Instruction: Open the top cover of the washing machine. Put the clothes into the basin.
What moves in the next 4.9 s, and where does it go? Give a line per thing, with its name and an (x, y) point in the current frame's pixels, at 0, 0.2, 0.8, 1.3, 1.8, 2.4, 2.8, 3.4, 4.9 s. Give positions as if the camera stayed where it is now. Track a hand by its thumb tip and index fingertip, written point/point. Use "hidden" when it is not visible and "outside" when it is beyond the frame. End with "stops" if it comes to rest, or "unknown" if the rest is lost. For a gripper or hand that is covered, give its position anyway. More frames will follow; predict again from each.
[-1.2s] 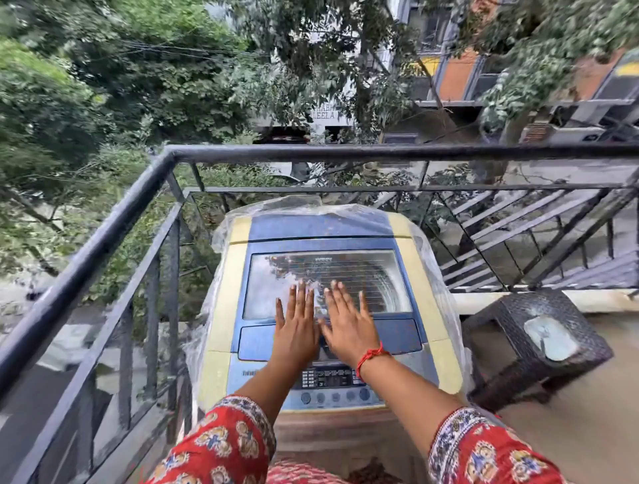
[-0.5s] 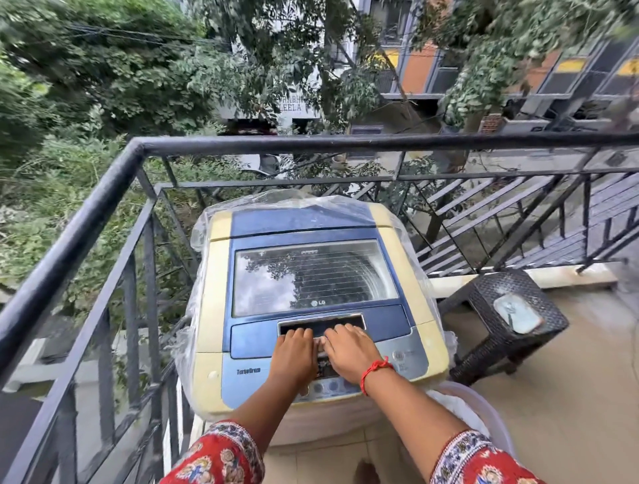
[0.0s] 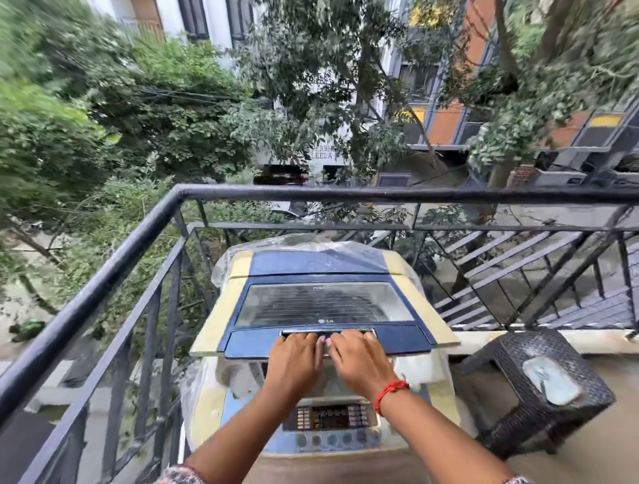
blue and cream washing machine lid with window: (323, 310) (324, 301) (323, 262) (322, 238) (321, 235) (317, 237) (322, 239) stops
left hand: (321, 338)/(313, 352) (322, 315)/(309, 337) (323, 212)/(304, 227) (320, 167)/(304, 183) (318, 158)/(303, 177) (330, 175)/(334, 162) (393, 224)/(403, 200) (600, 425)/(633, 399) outside
right hand: (330, 342)/(336, 350) (331, 318)/(336, 329) (328, 214)/(336, 233) (323, 166)/(331, 184) (323, 157)/(332, 175) (334, 188)/(334, 174) (398, 234)/(407, 213) (609, 447)/(630, 417) outside

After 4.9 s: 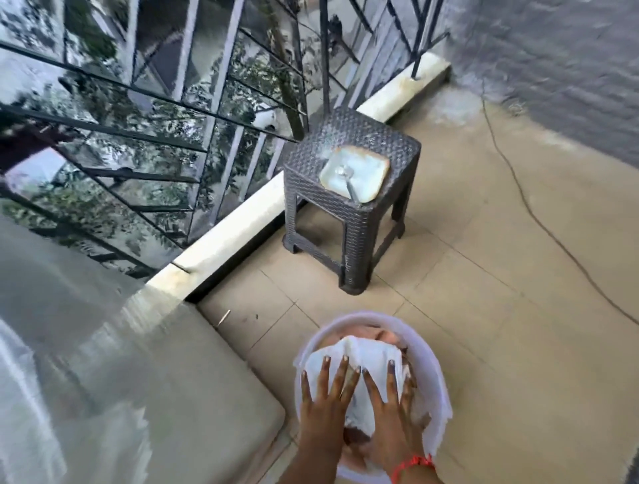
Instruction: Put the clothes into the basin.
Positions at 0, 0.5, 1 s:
left hand: (343, 406)/(349, 370) (391, 458)/(366, 342) unknown
right hand: (349, 409)/(372, 370) (377, 471)/(403, 364) (250, 477)/(216, 366)

